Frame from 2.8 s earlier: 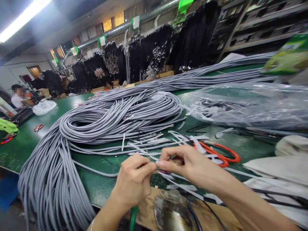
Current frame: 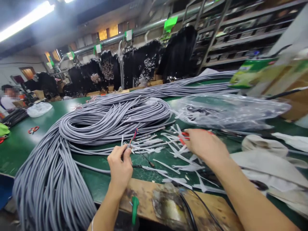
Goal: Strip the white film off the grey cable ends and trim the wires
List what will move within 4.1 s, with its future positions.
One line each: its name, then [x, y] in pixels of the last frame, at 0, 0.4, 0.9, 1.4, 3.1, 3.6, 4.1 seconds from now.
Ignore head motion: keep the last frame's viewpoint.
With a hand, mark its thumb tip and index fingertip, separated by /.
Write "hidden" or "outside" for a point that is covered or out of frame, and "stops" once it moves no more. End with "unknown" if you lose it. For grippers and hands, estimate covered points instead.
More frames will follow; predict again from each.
orange-handled scissors: [184, 138] [151, 151] [146, 158] [149, 166] [158, 155] [158, 160] [159, 157]
grey cable: [127, 148] [123, 148] [125, 148] [124, 148] [137, 155] [139, 153] [132, 152]
tangle of white film strips: [179, 146] [153, 154] [148, 155] [145, 160] [160, 151] [161, 155] [162, 154]
left hand: [127, 148]/[133, 149] [129, 144]/[131, 155] [130, 146]/[133, 156] [127, 145]/[131, 150] [143, 157]/[141, 159] [143, 147]/[145, 147] [137, 145]/[136, 150]
right hand: [180, 135]/[178, 138] [145, 147]/[145, 145] [141, 151]/[143, 157] [130, 160]/[144, 167] [138, 146]/[146, 151] [138, 154]/[140, 156] [137, 151]/[145, 160]

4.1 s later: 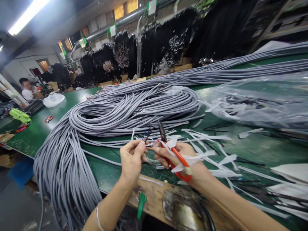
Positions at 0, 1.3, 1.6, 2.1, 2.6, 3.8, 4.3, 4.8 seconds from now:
orange-handled scissors: [175, 156] [180, 160] [166, 163] [166, 167] [166, 170] hidden [209, 143] [240, 146]
grey cable: [142, 146] [137, 146] [136, 144] [137, 145] [138, 147] [138, 150] [134, 145] outside
tangle of white film strips: [180, 154] [180, 152] [167, 154] [167, 157] [167, 160] hidden [204, 141] [219, 148]
left hand: [148, 140]/[147, 145] [144, 147]/[140, 149] [134, 149]/[144, 155] [132, 151]/[148, 155] [133, 151]/[150, 156] [139, 147]/[149, 157] [144, 147]/[144, 146] outside
right hand: [148, 147]/[157, 156] [156, 146]/[160, 149] [158, 150]/[154, 148] [165, 157]/[164, 165] [165, 159]/[163, 168] unknown

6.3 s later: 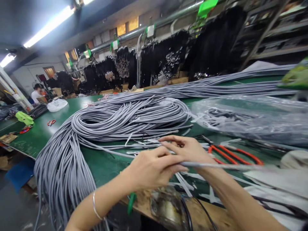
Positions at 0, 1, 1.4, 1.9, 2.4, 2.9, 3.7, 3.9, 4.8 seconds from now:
grey cable: [176, 162] [147, 155] [149, 152] [153, 158] [145, 151] [146, 150] [141, 147] [142, 149] [139, 142]
thin dark pick tool: hidden [178, 148] [185, 149] [211, 148] [174, 153] [168, 155] [166, 154] [165, 155] hidden
left hand: [174, 161]/[179, 157] [151, 153]/[156, 149] [146, 152]/[152, 151] [154, 157]/[159, 161] [148, 145]/[156, 149] [149, 147]/[155, 149] [142, 147]/[146, 146] [144, 148]/[148, 146] [141, 145]/[144, 145]

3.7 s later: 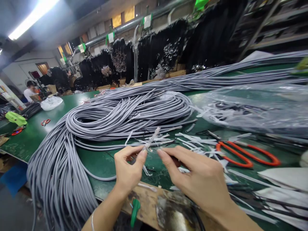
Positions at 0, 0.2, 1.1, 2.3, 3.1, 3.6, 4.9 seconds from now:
grey cable: [144, 150] [145, 152] [140, 143] [141, 158] [140, 153] [145, 155] [142, 150]
thin dark pick tool: [175, 160] [173, 161] hidden [166, 167] [172, 160] [181, 161] hidden

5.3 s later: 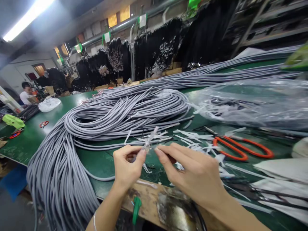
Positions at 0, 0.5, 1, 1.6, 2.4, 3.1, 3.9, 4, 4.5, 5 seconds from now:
grey cable: [143, 150] [143, 152] [141, 154] [136, 146] [142, 150] [140, 148] [145, 155] [146, 155] [140, 149] [141, 150]
thin dark pick tool: [171, 158] [171, 158] [165, 166] [168, 164] [172, 161] [171, 160] [170, 160] [170, 159] [181, 156] [170, 154]
left hand: [145, 149]/[149, 150] [147, 151]/[149, 149] [145, 152]/[150, 152] [137, 147]/[143, 148] [147, 151]/[149, 145] [140, 148]/[144, 147] [147, 152]/[152, 150] [149, 153]/[154, 152] [140, 147]/[146, 147] [141, 146]/[149, 152]
right hand: [159, 147]/[157, 153] [156, 149]/[156, 156] [153, 153]/[152, 159] [138, 179]/[139, 188] [155, 148]/[155, 160] unknown

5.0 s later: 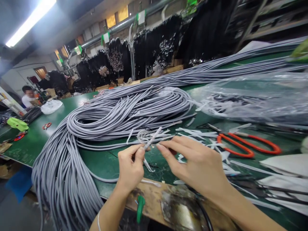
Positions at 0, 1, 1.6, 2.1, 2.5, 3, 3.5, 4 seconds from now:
grey cable: [143, 149] [145, 150] [152, 152] [146, 149] [141, 147] [140, 147] [144, 150] [143, 148]
thin dark pick tool: [173, 152] hidden [177, 145] [167, 156] [176, 152] [189, 184] [170, 155] hidden
left hand: [143, 146]/[151, 151] [148, 150]/[154, 151] [158, 150]/[155, 158] [150, 145]/[149, 150] [147, 144]/[148, 147] [142, 145]/[150, 147] [147, 149]/[152, 144] [145, 149]/[148, 147]
right hand: [159, 143]/[159, 148] [184, 136]/[186, 142] [153, 147]/[158, 151] [149, 153]/[149, 157] [153, 145]/[155, 143] [162, 156]/[156, 158] [157, 147]/[156, 154] [176, 138]/[172, 140]

